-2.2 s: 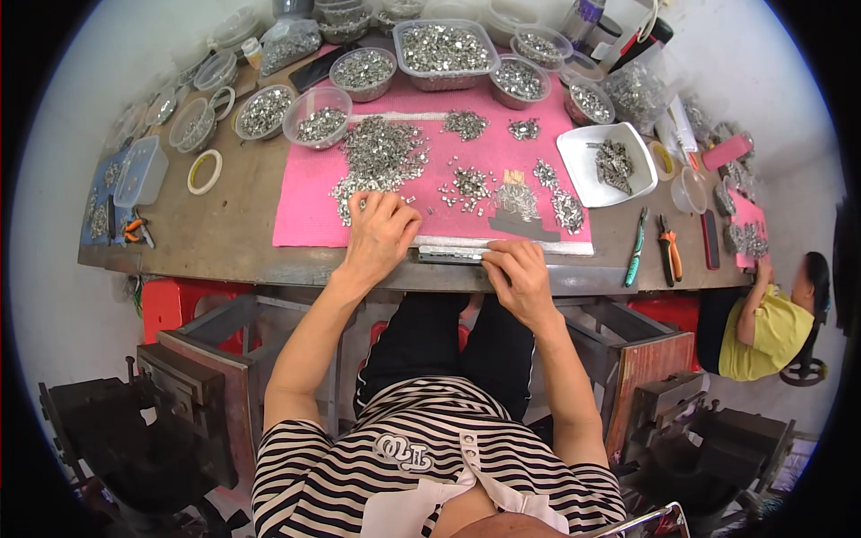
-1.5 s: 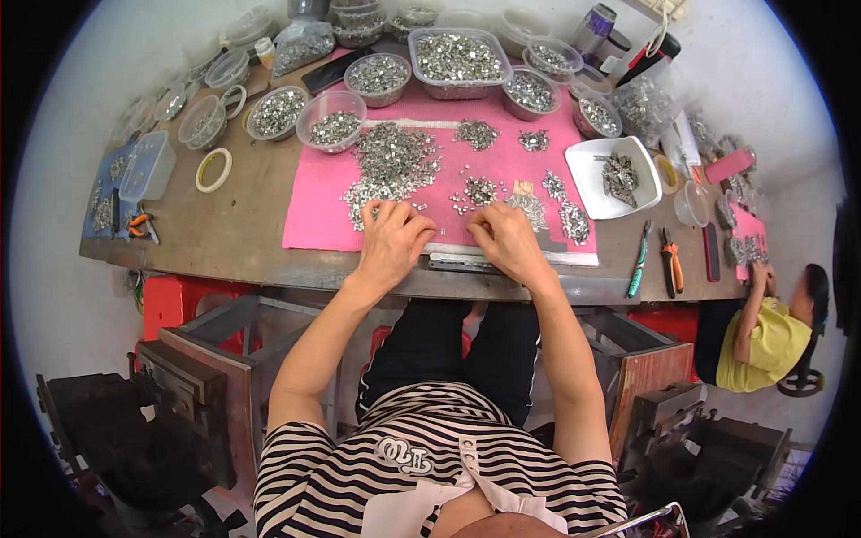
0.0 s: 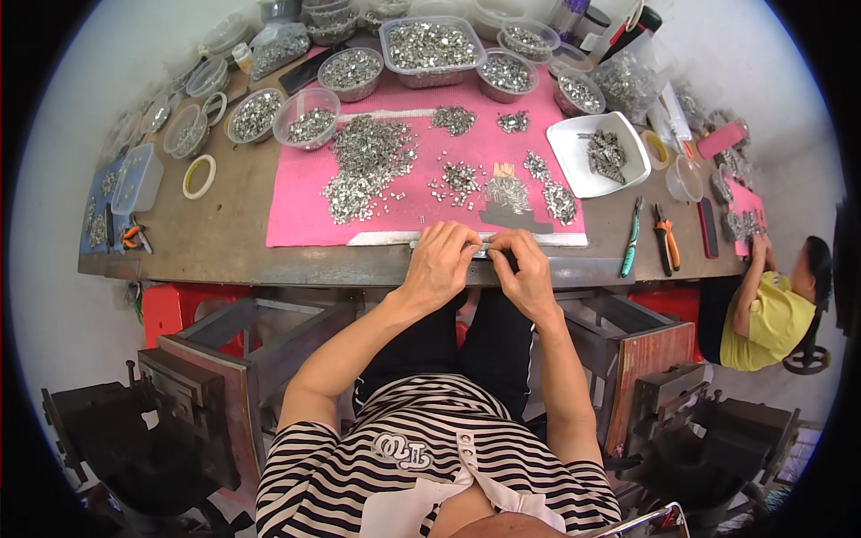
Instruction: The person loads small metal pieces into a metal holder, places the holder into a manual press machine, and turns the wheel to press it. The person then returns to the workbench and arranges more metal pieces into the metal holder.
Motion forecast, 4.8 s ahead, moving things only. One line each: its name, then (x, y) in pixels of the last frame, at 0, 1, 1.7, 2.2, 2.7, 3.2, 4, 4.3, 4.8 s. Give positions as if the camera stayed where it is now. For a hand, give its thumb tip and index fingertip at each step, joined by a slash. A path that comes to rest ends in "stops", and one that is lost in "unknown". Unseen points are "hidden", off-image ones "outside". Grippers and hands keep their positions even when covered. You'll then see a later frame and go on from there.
long metal holder: (464, 250) (471, 251) (462, 253) (535, 281) (659, 397) (657, 394) (662, 409) stops
large dark press handwheel: hidden hidden hidden (721, 535) (721, 535) (721, 535) outside stops
left hand: (474, 246)/(472, 240) (476, 252)/(477, 245) (434, 265)/(427, 230) (503, 273)/(512, 255) (669, 365)/(685, 365) (676, 383)/(682, 375) (638, 426)/(675, 395) (643, 426)/(680, 397) (646, 427)/(680, 398)
right hand: (493, 253)/(498, 246) (503, 247)/(503, 238) (509, 273)/(514, 241) (561, 327)/(585, 298) (636, 424)/(647, 436) (651, 466)/(657, 475) unknown

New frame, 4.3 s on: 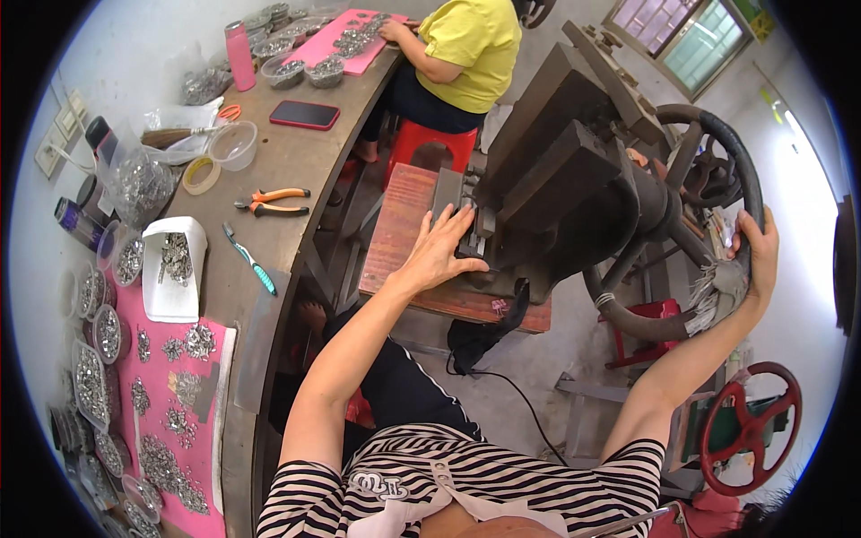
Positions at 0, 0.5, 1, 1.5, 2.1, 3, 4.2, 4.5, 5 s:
long metal holder: (475, 233) (478, 233) (469, 233) (472, 230) (430, 257) (235, 425) (233, 435) stops
large dark press handwheel: (679, 221) (680, 225) (676, 216) (678, 225) (380, 535) stops
left hand: (483, 270)/(469, 209) (486, 267)/(471, 209) (474, 269)/(463, 213) (461, 216)/(471, 171) (424, 268)/(412, 254) (241, 443)/(224, 440) (242, 502)/(242, 488) (241, 450)/(216, 454) (243, 440)/(214, 444)
right hand: (742, 207)/(743, 217) (728, 244)/(734, 247) (710, 270)/(722, 273) (750, 194)/(762, 176) (533, 267)/(532, 237) (255, 405)/(227, 391) (246, 408)/(222, 388) (236, 405)/(218, 394) (231, 408)/(221, 410)

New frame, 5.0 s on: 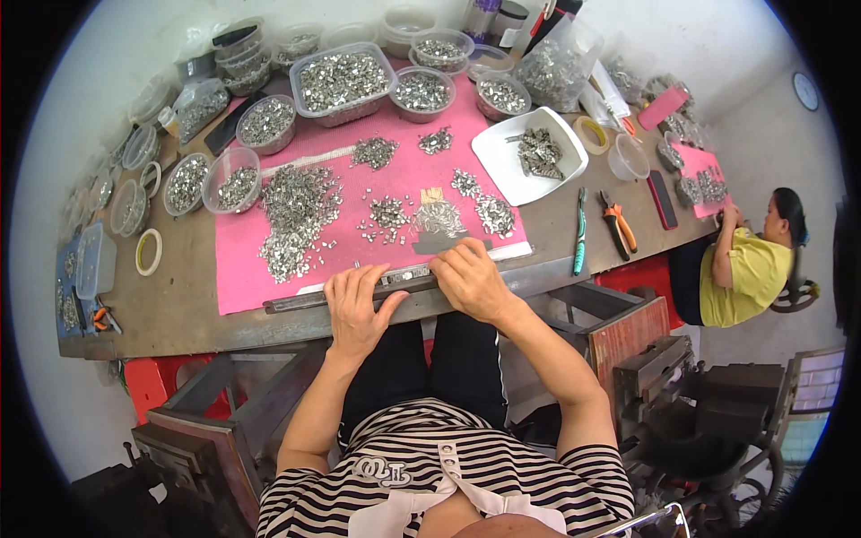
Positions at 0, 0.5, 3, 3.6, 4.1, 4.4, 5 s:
long metal holder: (404, 280) (407, 282) (408, 280) (400, 282) (390, 281) (375, 288) (375, 288)
right hand: (442, 272)/(436, 262) (492, 229)/(488, 220) (441, 278)/(434, 269) (439, 268)/(441, 260) (445, 261)/(446, 258) (408, 255)/(408, 250) (356, 249)/(358, 245)

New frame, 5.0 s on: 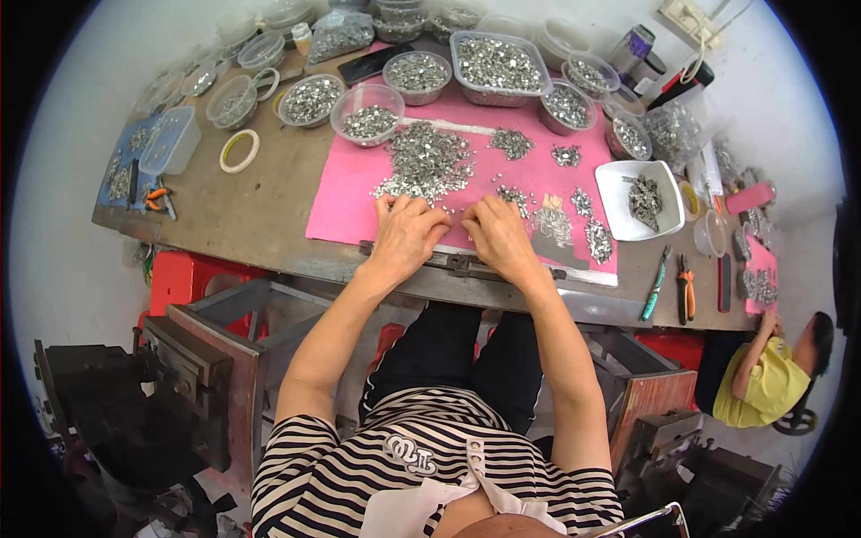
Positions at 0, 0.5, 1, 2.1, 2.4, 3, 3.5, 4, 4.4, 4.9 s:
long metal holder: (471, 266) (474, 266) (470, 265) (480, 266) (470, 265) (470, 265) (489, 266) (489, 268) (472, 267) (469, 268)
left hand: (444, 228)/(444, 223) (441, 230)/(437, 226) (439, 227)/(437, 224) (479, 254)/(481, 248) (437, 228)/(434, 225) (435, 227)/(436, 226) (491, 257)/(491, 253) (505, 267)/(505, 261) (454, 234)/(455, 229) (425, 221)/(425, 216)
right hand: (466, 224)/(469, 220) (504, 267)/(509, 263) (468, 220)/(466, 213) (511, 270)/(514, 264) (483, 234)/(481, 229) (496, 239)/(504, 234) (510, 243)/(513, 239) (524, 268)/(529, 263) (521, 271)/(523, 265) (445, 214)/(442, 208)

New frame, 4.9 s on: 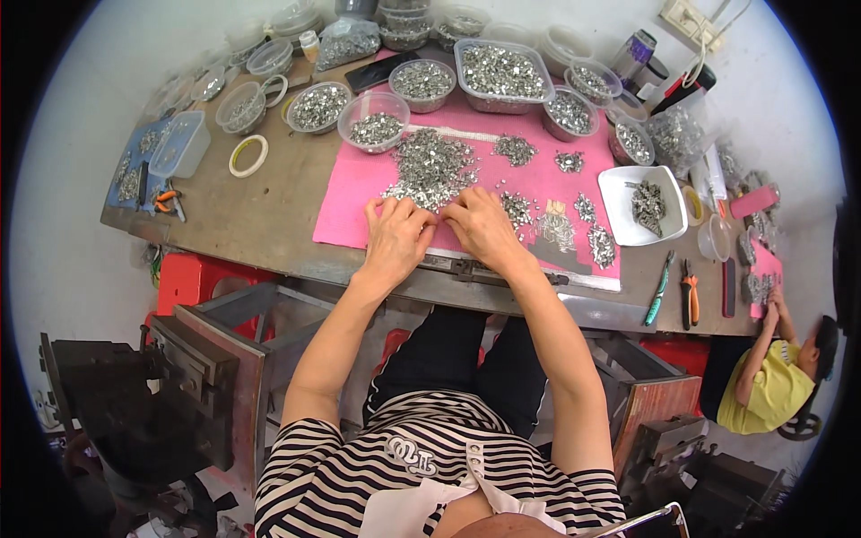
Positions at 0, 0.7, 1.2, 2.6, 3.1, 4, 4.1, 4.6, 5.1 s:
long metal holder: (474, 273) (504, 272) (497, 272) (492, 270) stops
left hand: (430, 227)/(430, 221) (502, 267)/(502, 261) (516, 275)/(517, 267) (494, 238)/(493, 233) (494, 245)/(492, 239) (493, 263)/(494, 256) (498, 265)/(497, 255) (494, 257)/(494, 250) (484, 222)/(485, 216)
right hand: (450, 219)/(447, 214) (536, 266)/(543, 263) (532, 277)/(536, 272) (535, 250)/(533, 243) (522, 247)/(521, 240) (513, 250)/(514, 243) (510, 241)/(511, 236) (512, 267)/(512, 261) (526, 244)/(529, 239)

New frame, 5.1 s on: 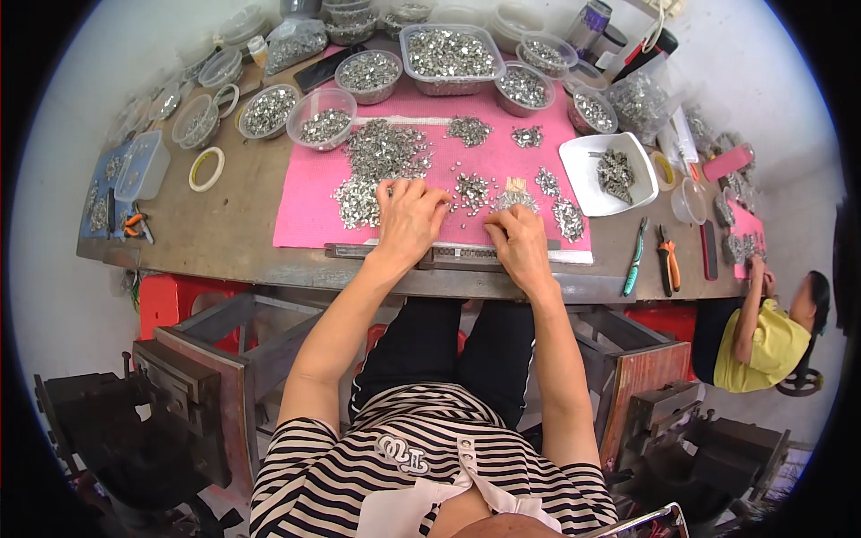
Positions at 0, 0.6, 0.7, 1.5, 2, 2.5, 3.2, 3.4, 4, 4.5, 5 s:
left hand: (444, 208)/(444, 201) (443, 203)/(440, 199) (446, 208)/(444, 204) (459, 225)/(459, 219) (463, 225)/(456, 219) (455, 230)/(453, 227) (452, 224)/(455, 221) (451, 226)/(455, 222) (486, 254)/(486, 247) (481, 254)/(480, 247) (484, 268)/(484, 260)
right hand: (490, 225)/(493, 220) (481, 251)/(484, 248) (484, 249)/(485, 246) (499, 219)/(503, 217) (492, 249)/(491, 246) (489, 211)/(492, 209) (493, 216)/(500, 215) (502, 224)/(506, 225) (497, 217)/(501, 215) (500, 251)/(502, 247) (492, 215)/(496, 209)

